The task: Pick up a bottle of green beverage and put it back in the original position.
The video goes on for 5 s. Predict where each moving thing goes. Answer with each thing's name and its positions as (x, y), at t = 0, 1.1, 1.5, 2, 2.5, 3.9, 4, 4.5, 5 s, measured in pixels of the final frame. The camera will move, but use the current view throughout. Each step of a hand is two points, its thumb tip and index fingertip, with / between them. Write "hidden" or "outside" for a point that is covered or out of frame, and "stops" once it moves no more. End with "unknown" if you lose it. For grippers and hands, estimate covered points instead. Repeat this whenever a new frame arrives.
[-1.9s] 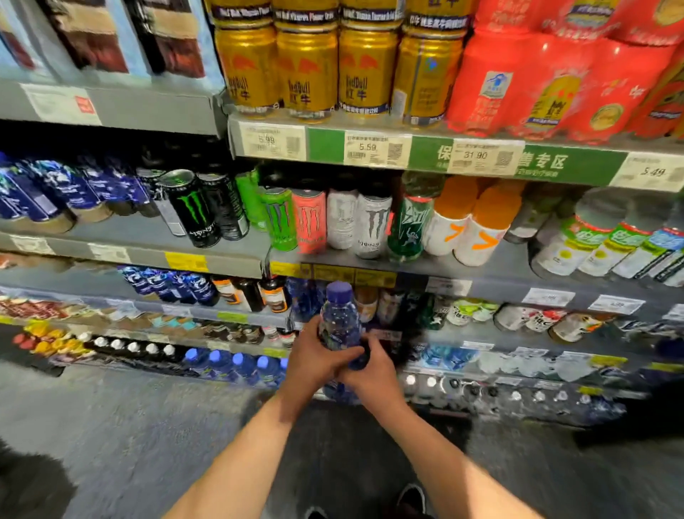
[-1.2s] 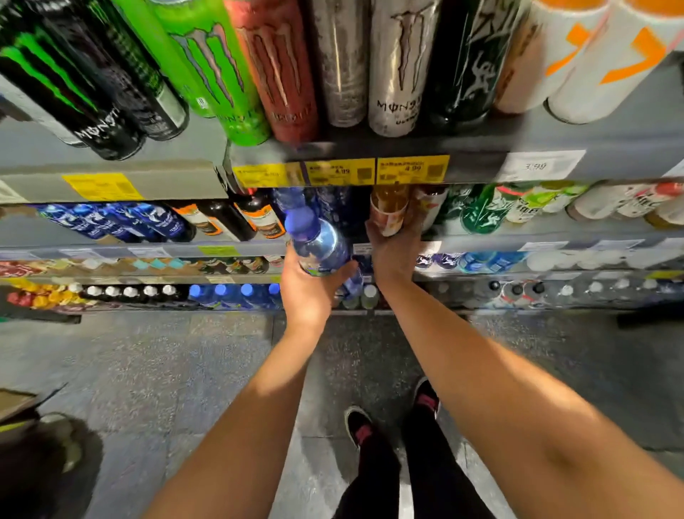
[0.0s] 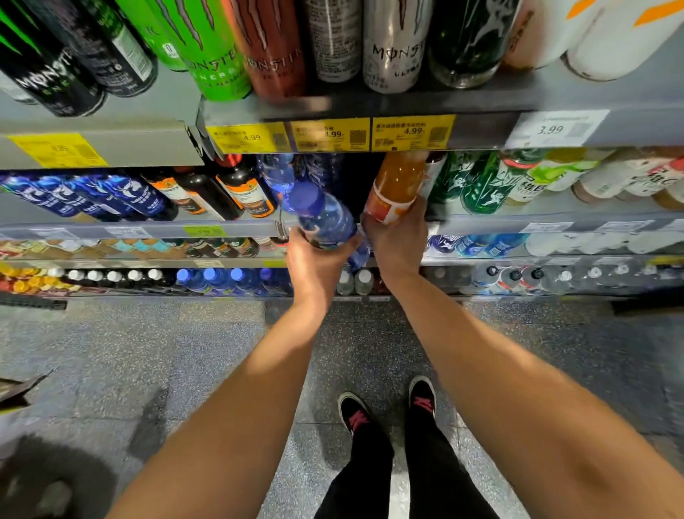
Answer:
blue drink bottle with blue cap: (324, 219) (373, 166) (371, 174) (385, 177) stops
orange drink bottle with white cap: (394, 189) (466, 249) (470, 254) (550, 208) outside (637, 5) (629, 5) (617, 5) (605, 2)
green sports drink bottle: (473, 37) (473, 37) (473, 37) (473, 37) (473, 37) (413, 19) (408, 16) (411, 6) (460, 7)
left hand: (358, 238)/(323, 224) (397, 171)/(362, 169) (398, 186)/(355, 187) (495, 172)/(446, 170) outside outside/(425, 20) outside/(416, 15) outside outside/(528, 16)
right hand: (363, 217)/(405, 195) (431, 280)/(468, 251) (437, 286)/(469, 262) (503, 251)/(566, 214) outside (677, 4)/outside (668, 8)/outside (667, 7)/outside (660, 7)/outside

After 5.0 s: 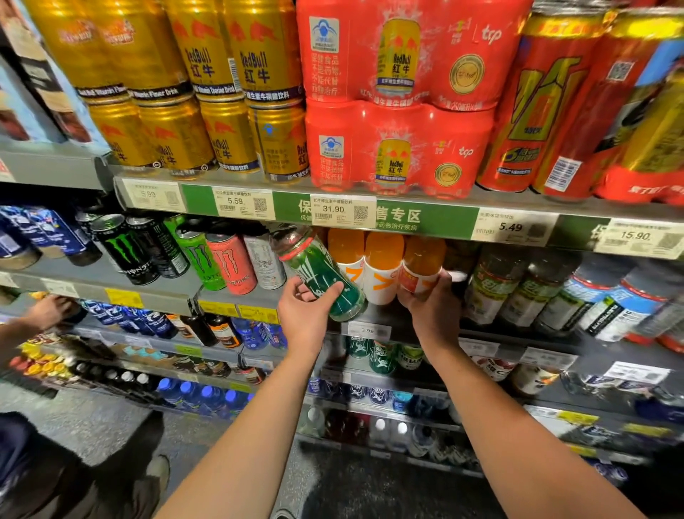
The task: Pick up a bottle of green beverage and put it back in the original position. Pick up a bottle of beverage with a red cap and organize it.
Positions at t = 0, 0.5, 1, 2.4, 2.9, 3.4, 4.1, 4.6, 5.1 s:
green sports drink bottle: (317, 273) (289, 294) (282, 363) (286, 370) (299, 363) (323, 348) (329, 338) (334, 347) (334, 347)
red-capped bottle with silver label: (328, 343) (328, 343) (328, 343) (330, 334) (334, 340) (361, 382) (372, 386) (377, 382) (388, 360)
left hand: (340, 285)/(314, 293) (303, 326)/(278, 324) (292, 395)/(270, 367) (304, 394)/(279, 371) (313, 390)/(295, 379) (337, 362)/(315, 354) (345, 346)/(320, 339) (349, 359)/(346, 368) (406, 401)/(391, 360)
right hand: (398, 288)/(431, 272) (395, 329)/(417, 318) (340, 386)/(358, 377) (317, 342)/(342, 339) (322, 349)/(344, 347) (341, 403)/(363, 396) (352, 412)/(372, 402) (356, 410)/(377, 402) (367, 399)/(389, 382)

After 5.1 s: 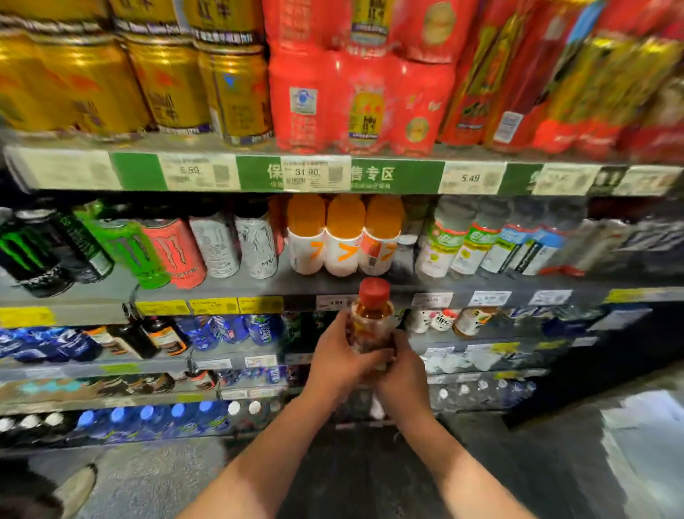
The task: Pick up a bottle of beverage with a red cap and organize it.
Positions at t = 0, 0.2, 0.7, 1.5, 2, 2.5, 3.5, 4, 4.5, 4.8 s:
red-capped bottle with silver label: (371, 321) (393, 309) (505, 307) (518, 298) (540, 286) (560, 287) (579, 298) (598, 286) (587, 265) (562, 246)
clear bottle with green and white label: (444, 239) (444, 239) (444, 239) (421, 238) (428, 238) stops
clear bottle with green and white label: (478, 240) (478, 240) (478, 240) (478, 240) (475, 240) (460, 238) stops
clear bottle with blue and white label: (509, 240) (509, 240) (509, 240) (509, 240) (509, 240) (509, 240) (495, 238) stops
clear bottle with blue and white label: (541, 243) (541, 243) (541, 243) (541, 243) (541, 243) (541, 243) (541, 243) (537, 233) (517, 237) (518, 237)
left hand: (390, 357)/(369, 322) (414, 344)/(393, 313) (483, 287)/(468, 273) (448, 248)/(417, 248) (493, 250)/(454, 234) (477, 250)/(441, 242) (512, 247)/(478, 242) (567, 248)/(531, 231) (541, 251)/(514, 243) (537, 252)/(521, 254)
right hand: (354, 363)/(371, 343) (376, 358)/(396, 331) (483, 338)/(503, 318) (502, 320)/(512, 301) (518, 308)/(531, 293) (547, 313)/(551, 291) (567, 327)/(575, 306) (593, 308)/(584, 291) (578, 287)/(578, 273) (553, 271)/(562, 258)

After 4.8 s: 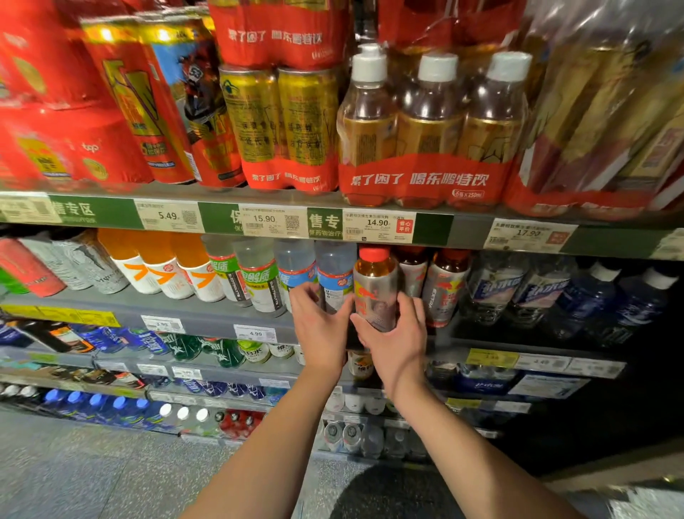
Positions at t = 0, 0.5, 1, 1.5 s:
left hand: (351, 295)/(323, 295) (356, 301)/(355, 289) (372, 308)/(363, 294) (383, 296)/(364, 291)
right hand: (351, 319)/(381, 305) (359, 305)/(379, 282) (373, 310)/(384, 295) (437, 299)/(467, 284)

